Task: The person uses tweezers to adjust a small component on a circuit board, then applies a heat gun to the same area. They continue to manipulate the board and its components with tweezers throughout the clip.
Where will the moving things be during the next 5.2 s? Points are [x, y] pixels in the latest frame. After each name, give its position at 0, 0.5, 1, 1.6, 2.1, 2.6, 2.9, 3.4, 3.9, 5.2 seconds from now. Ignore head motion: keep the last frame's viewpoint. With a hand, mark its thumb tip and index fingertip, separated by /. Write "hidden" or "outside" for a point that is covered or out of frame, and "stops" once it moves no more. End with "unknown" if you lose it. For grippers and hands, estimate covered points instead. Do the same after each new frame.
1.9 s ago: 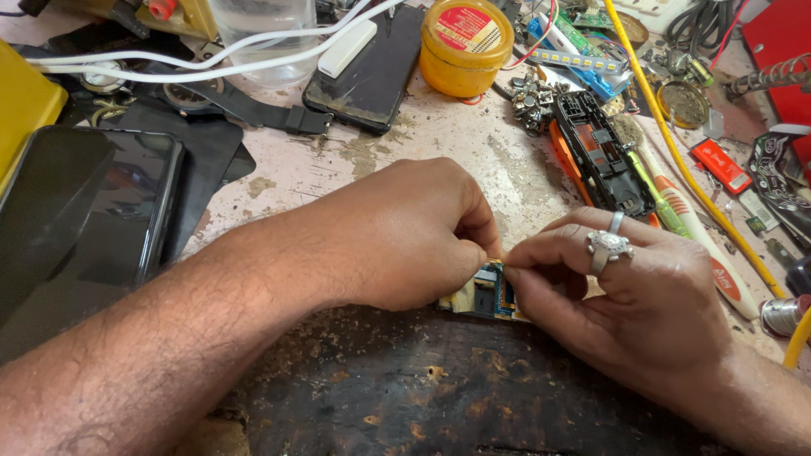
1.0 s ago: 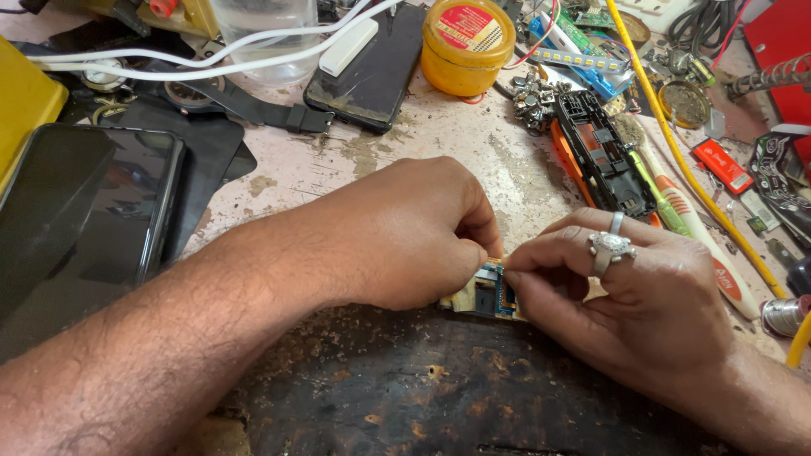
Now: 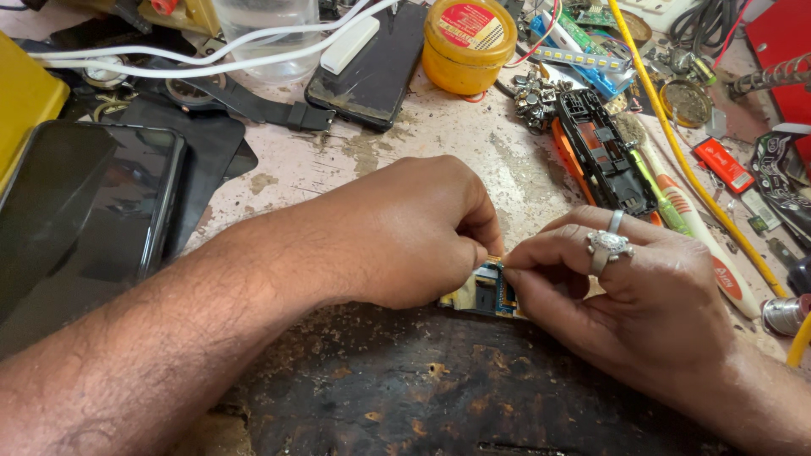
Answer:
phone circuit board with white screen: [493, 290] [494, 289] [494, 289] [494, 290] [494, 290] [494, 291] [500, 288] [521, 298] stops
left hand: [462, 256]/[484, 264] [464, 256]/[484, 261] [467, 256]/[485, 261] [470, 256]/[488, 261] [471, 255]/[487, 261] [473, 255]/[488, 259] [471, 257]/[488, 261] [473, 264]/[488, 272] [469, 260]/[485, 268] [479, 261]/[503, 264]
right hand: [521, 275]/[524, 266] [519, 275]/[524, 263] [522, 274]/[526, 263] [520, 273]/[525, 261] [519, 272]/[524, 259] [518, 274]/[521, 260] [528, 264]/[529, 252] [548, 239]/[545, 211] [545, 250]/[548, 234] [548, 236]/[546, 222]

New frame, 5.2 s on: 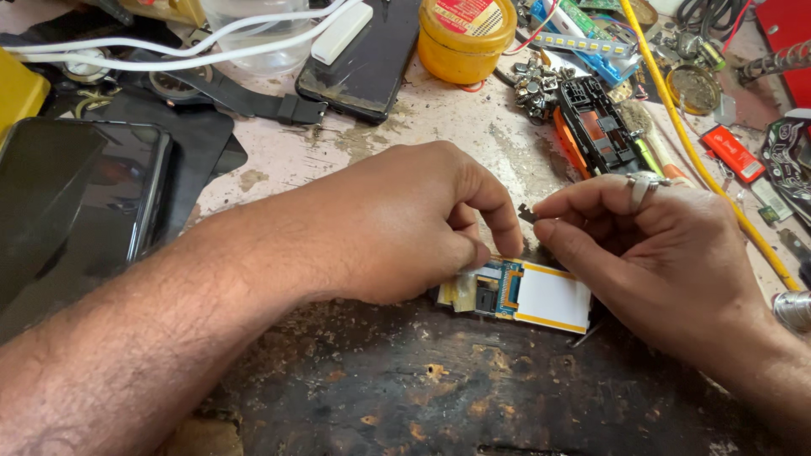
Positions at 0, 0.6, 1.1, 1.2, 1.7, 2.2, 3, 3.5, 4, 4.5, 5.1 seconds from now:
phone circuit board with white screen: [520, 293] [521, 291] [523, 296] [523, 298] [514, 320] [495, 327] stops
half razor blade: [528, 214] [550, 217] stops
metal tweezers: [588, 334] [588, 334] [714, 166] [690, 173] [671, 207] [654, 266] [649, 272] stops
left hand: [479, 256]/[503, 260] [483, 255]/[479, 230] [493, 259]/[490, 257] [490, 258]/[490, 259] [464, 255]/[487, 267] [475, 241]/[480, 231] [473, 234]/[482, 215] stops
right hand: [550, 230]/[548, 215] [635, 325]/[619, 269] [743, 188]/[720, 143] [685, 212]/[663, 138] [629, 246]/[661, 184] [605, 283]/[611, 272] [602, 285]/[610, 283] stops

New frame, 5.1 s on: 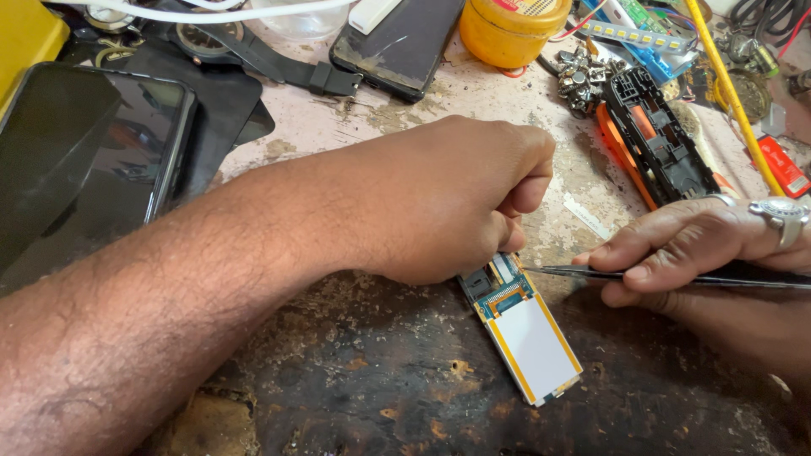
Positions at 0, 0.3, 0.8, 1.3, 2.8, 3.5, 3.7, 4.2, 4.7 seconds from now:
phone circuit board with white screen: [518, 327] [519, 326] [517, 327] [514, 326] [536, 332] [554, 321] [553, 322] [549, 321] [538, 316]
metal tweezers: [678, 277] [679, 274] [683, 263] [684, 253] [664, 378] [684, 382] [682, 383] [670, 378] [685, 332]
left hand: [500, 227]/[507, 210] [500, 225]/[507, 208] [496, 226]/[504, 210] [496, 229]/[499, 211] [527, 252]/[515, 206] [551, 245]/[522, 194] [548, 244]/[521, 194] [540, 241]/[517, 197] [505, 238]/[501, 214]
right hand: [629, 291]/[642, 287] [621, 288]/[639, 282] [616, 281]/[628, 267] [616, 277]/[631, 264] [590, 309]/[552, 278] [600, 321]/[567, 278] [594, 319]/[564, 276] [593, 312]/[554, 276] [607, 261]/[589, 240]

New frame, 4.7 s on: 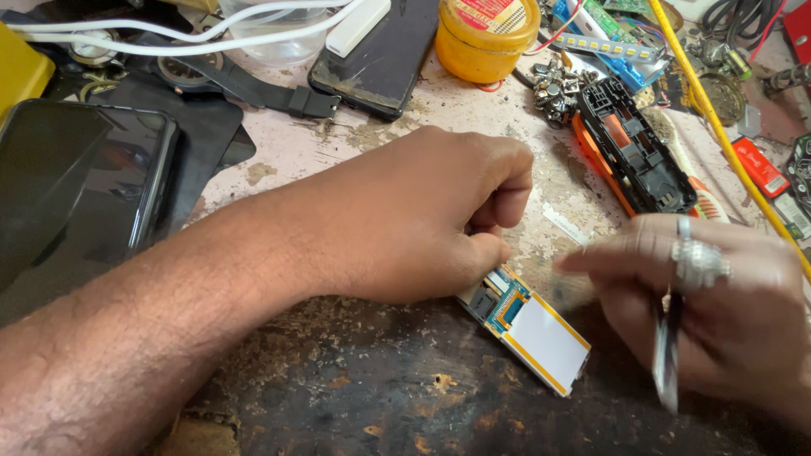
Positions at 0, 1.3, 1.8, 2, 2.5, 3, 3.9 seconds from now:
phone circuit board with white screen: [525, 326] [497, 285] [498, 293] [507, 297] [502, 289] [494, 295] [498, 302]
metal tweezers: [669, 336] [587, 272] stops
left hand: [489, 249]/[484, 225] [467, 261]/[442, 259] [481, 266]/[457, 263] [488, 273]/[461, 272] [499, 268]/[455, 268] [479, 275]/[446, 278] [457, 284]/[458, 274]
right hand: [593, 267]/[574, 246] outside outside outside outside outside outside

